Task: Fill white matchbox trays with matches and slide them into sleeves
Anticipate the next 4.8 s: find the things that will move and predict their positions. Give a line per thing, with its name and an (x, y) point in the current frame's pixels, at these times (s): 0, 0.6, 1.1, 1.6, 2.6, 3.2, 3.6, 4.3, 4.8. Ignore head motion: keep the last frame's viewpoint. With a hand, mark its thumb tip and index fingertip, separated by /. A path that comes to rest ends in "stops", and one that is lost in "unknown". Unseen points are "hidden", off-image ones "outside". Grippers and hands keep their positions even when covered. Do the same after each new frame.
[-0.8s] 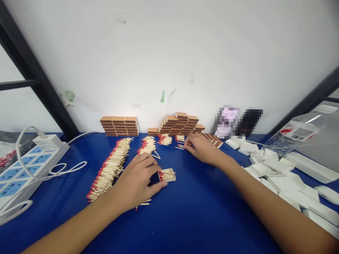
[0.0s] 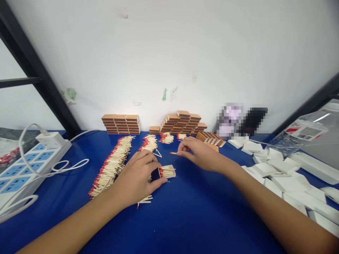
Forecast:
pinch of red-tipped matches: (175, 153) (169, 170) hidden hidden hidden hidden hidden hidden hidden
pinch of red-tipped matches: hidden (185, 146) (185, 146) (185, 146) (180, 157) (177, 157) (169, 171) hidden hidden
right hand: (179, 152)/(181, 155) (173, 168)/(176, 170) (170, 169)/(170, 171) (188, 146)/(189, 146) (184, 156)/(187, 160) (180, 156)/(183, 159) (172, 171)/(174, 175) (186, 143)/(186, 144) (189, 141)/(190, 145)

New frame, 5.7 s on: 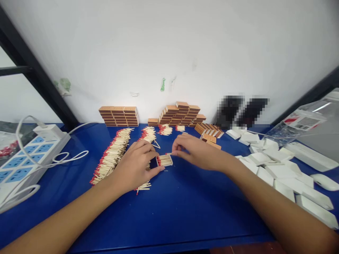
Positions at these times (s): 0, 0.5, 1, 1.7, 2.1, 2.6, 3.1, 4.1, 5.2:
white matchbox tray filled with matches: (165, 161) (164, 161) (165, 162) (166, 163) (166, 159) (160, 145) (161, 144) hidden hidden
brown matchbox sleeve: hidden hidden hidden (207, 125) (190, 125) (176, 137) (174, 137) (162, 153) (208, 131)
pinch of red-tipped matches: (169, 154) (166, 160) hidden hidden hidden hidden hidden hidden hidden
left hand: (164, 167)/(160, 159) (165, 169)/(161, 161) (165, 168)/(161, 160) (165, 170)/(162, 162) (164, 166)/(160, 158) (158, 151)/(152, 145) (159, 150)/(154, 147) (170, 165)/(159, 148) (163, 160)/(166, 148)
right hand: (173, 150)/(175, 153) (170, 161)/(171, 164) (170, 161)/(172, 162) (200, 127)/(208, 131) (193, 126)/(197, 128) (181, 137)/(179, 133) (179, 141)/(179, 135) (169, 154)/(165, 151) (206, 139)/(207, 132)

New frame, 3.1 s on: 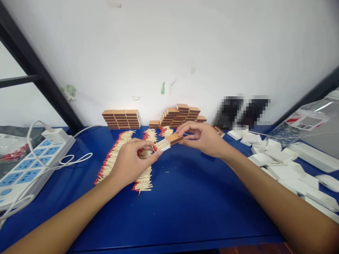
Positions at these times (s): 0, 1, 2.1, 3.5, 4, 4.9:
brown matchbox sleeve: (174, 139) (163, 155) (208, 133) (210, 162) stops
white matchbox tray: hidden hidden hidden hidden (236, 146) (166, 170)
left hand: (160, 151)/(155, 149) (171, 167)/(160, 150) (164, 161)/(167, 150) (167, 165)/(170, 160) (168, 174)/(168, 168) (165, 176)/(163, 165)
right hand: (179, 143)/(179, 137) (169, 156)/(165, 153) (207, 140)/(207, 133) (238, 157)/(244, 156) (238, 152)/(246, 155) (183, 133)/(181, 131)

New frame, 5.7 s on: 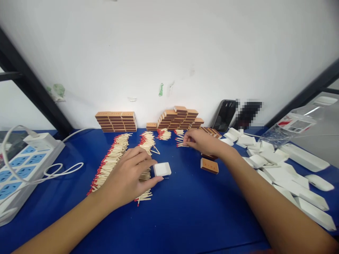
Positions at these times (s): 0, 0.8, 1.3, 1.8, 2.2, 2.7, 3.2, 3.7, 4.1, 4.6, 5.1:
pinch of red-tipped matches: hidden (181, 147) (181, 147) (181, 147) (180, 148) (162, 159) hidden hidden hidden hidden hidden
pinch of red-tipped matches: hidden hidden hidden hidden hidden hidden (182, 145) (181, 145) (177, 147) (162, 168) hidden
right hand: (186, 142)/(185, 145) (185, 145)/(185, 147) (183, 147)/(184, 149) (182, 147)/(183, 149) (182, 146)/(182, 149) (165, 158)/(167, 161) (184, 141)/(185, 142) (187, 146)/(186, 148) (183, 148)/(183, 150) (167, 167)/(168, 168) (169, 160)/(170, 162)

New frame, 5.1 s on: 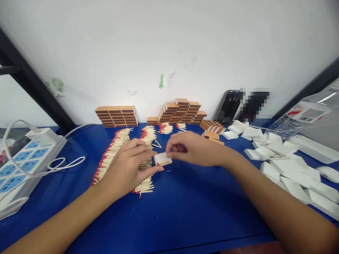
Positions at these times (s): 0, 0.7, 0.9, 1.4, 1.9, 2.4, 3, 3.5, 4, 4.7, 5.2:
pinch of red-tipped matches: hidden (182, 139) (183, 139) (182, 140) (181, 141) (163, 159) hidden hidden hidden hidden hidden
right hand: (170, 153)/(171, 155) (184, 137)/(184, 139) (185, 137)/(185, 140) (183, 138)/(185, 141) (185, 138)/(185, 142) (164, 159)/(166, 160) (184, 134)/(185, 135) (185, 133)/(186, 135) (184, 133)/(186, 136) (168, 146)/(170, 149) (186, 132)/(185, 134)

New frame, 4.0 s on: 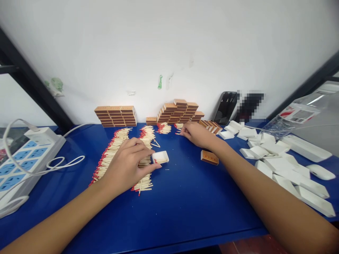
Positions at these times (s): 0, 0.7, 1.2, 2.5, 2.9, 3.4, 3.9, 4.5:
right hand: (182, 133)/(184, 135) (166, 145)/(168, 149) (184, 132)/(183, 134) (181, 133)/(183, 136) (181, 133)/(182, 134) (181, 133)/(182, 135) (163, 150)/(165, 153) (182, 130)/(182, 129)

